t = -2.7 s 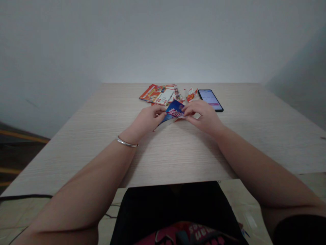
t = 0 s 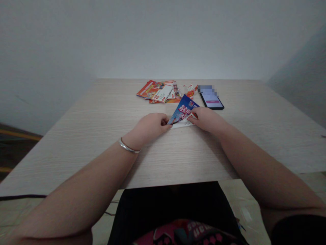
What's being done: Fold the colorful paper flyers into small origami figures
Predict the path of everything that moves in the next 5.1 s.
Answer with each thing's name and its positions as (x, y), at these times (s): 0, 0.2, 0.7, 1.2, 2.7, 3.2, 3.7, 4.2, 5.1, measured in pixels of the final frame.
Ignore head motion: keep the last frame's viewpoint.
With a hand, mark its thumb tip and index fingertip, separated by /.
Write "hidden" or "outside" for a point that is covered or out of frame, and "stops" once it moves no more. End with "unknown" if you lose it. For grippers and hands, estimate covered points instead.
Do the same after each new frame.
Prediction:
blue and orange paper flyer: (184, 114) (184, 113) (185, 113) (182, 111) (179, 113) (177, 116) (177, 112) (180, 113) (179, 116)
left hand: (170, 126)/(167, 127) (170, 125)/(166, 127) (171, 125)/(167, 126) (173, 127)/(170, 131) (168, 129)/(164, 131) (165, 129)/(162, 126) (166, 125)/(169, 124) (166, 139)/(172, 129) (170, 140)/(174, 132)
right hand: (188, 118)/(191, 120) (188, 118)/(191, 119) (190, 118)/(193, 120) (178, 127)/(180, 124) (178, 124)/(179, 124) (178, 125)/(179, 124) (177, 120)/(178, 120) (181, 119)/(182, 122) (179, 121)/(181, 121)

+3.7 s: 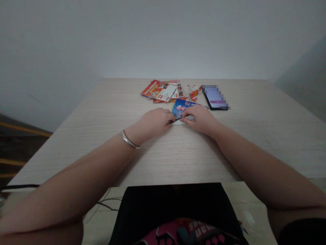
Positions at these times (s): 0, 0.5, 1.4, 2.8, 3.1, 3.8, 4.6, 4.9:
left hand: (170, 124)/(172, 124) (170, 138)/(175, 129) (173, 140)/(177, 132) (179, 138)/(183, 131) (183, 142)/(182, 130) (184, 145)/(184, 128) stops
right hand: (181, 119)/(181, 120) (184, 119)/(186, 122) (182, 121)/(184, 121) (185, 121)/(186, 118) (190, 118)/(193, 107) (191, 116)/(198, 119) (187, 125)/(191, 121) (185, 126)/(193, 122)

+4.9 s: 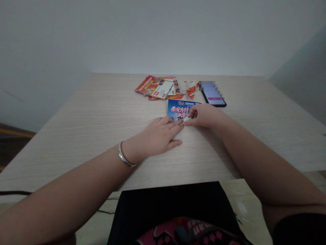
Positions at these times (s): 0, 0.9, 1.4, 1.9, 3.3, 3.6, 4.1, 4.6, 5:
blue and orange paper flyer: (182, 113) (183, 113) (183, 113) (184, 114) (179, 112) (177, 112) (175, 112) (176, 113) (177, 114)
right hand: (183, 124)/(191, 120) (185, 126)/(192, 120) (186, 125)/(195, 120) (196, 123)/(208, 122) (183, 122)/(181, 123) (183, 116)/(180, 117) (179, 116)/(175, 117) (180, 119)/(179, 119) (190, 114)/(188, 114)

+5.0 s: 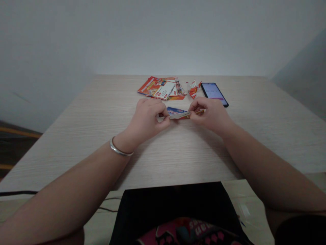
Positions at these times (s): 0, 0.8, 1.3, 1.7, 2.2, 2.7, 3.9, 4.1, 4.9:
blue and orange paper flyer: (179, 114) (183, 110) (180, 119) (180, 120) (185, 118) (188, 116) (177, 117) (175, 116) (177, 119)
left hand: (166, 118)/(163, 120) (163, 115)/(160, 117) (169, 122)/(169, 122) (169, 123)/(166, 125) (165, 127)/(162, 130) (163, 127)/(161, 129) (166, 125)/(173, 121) (166, 127)/(171, 120) (176, 139)/(178, 134)
right hand: (191, 114)/(190, 114) (197, 102)/(199, 101) (182, 113)/(186, 114) (183, 112)/(187, 114) (192, 106)/(195, 110) (196, 102)/(199, 106) (192, 114)/(192, 115) (196, 113)/(194, 115) (186, 122)/(179, 112)

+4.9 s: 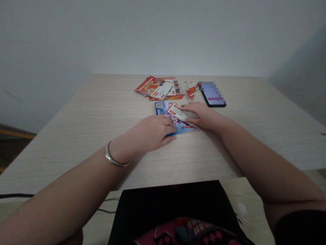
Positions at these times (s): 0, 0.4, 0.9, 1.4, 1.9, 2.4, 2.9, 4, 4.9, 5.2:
blue and orange paper flyer: (175, 119) (172, 126) (170, 122) (171, 114) (171, 116) (167, 121) (166, 124) (166, 126) (170, 127) (170, 126)
left hand: (175, 139)/(176, 134) (173, 150)/(179, 127) (172, 136)/(172, 127) (163, 121)/(161, 123) (167, 118)/(161, 121) (164, 122)/(162, 121) (164, 122)/(160, 120) (167, 123)/(170, 117) (176, 136)/(173, 127) (173, 135)/(173, 130)
right hand: (184, 122)/(177, 112) (183, 121)/(177, 112) (183, 130)/(180, 126) (183, 128)/(177, 124) (183, 126)/(181, 129) (182, 124)/(179, 124) (179, 124)/(173, 125) (181, 125)/(175, 126) (182, 125)/(177, 127) (183, 121)/(184, 123)

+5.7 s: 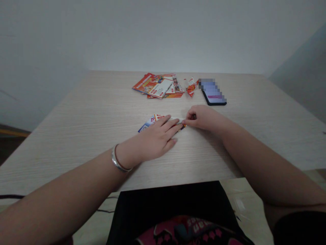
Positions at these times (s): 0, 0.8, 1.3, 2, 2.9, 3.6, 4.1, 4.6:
left hand: (178, 140)/(183, 128) (176, 139)/(181, 127) (177, 142)/(177, 125) (178, 141)/(182, 126) (181, 144)/(178, 127) (179, 143)/(185, 127) stops
right hand: (182, 122)/(188, 124) (193, 121)/(194, 124) (187, 122)/(188, 123) (184, 120)/(189, 123) (184, 121)/(188, 122) (191, 121)/(191, 122) (188, 119)/(192, 120) (195, 115)/(191, 116)

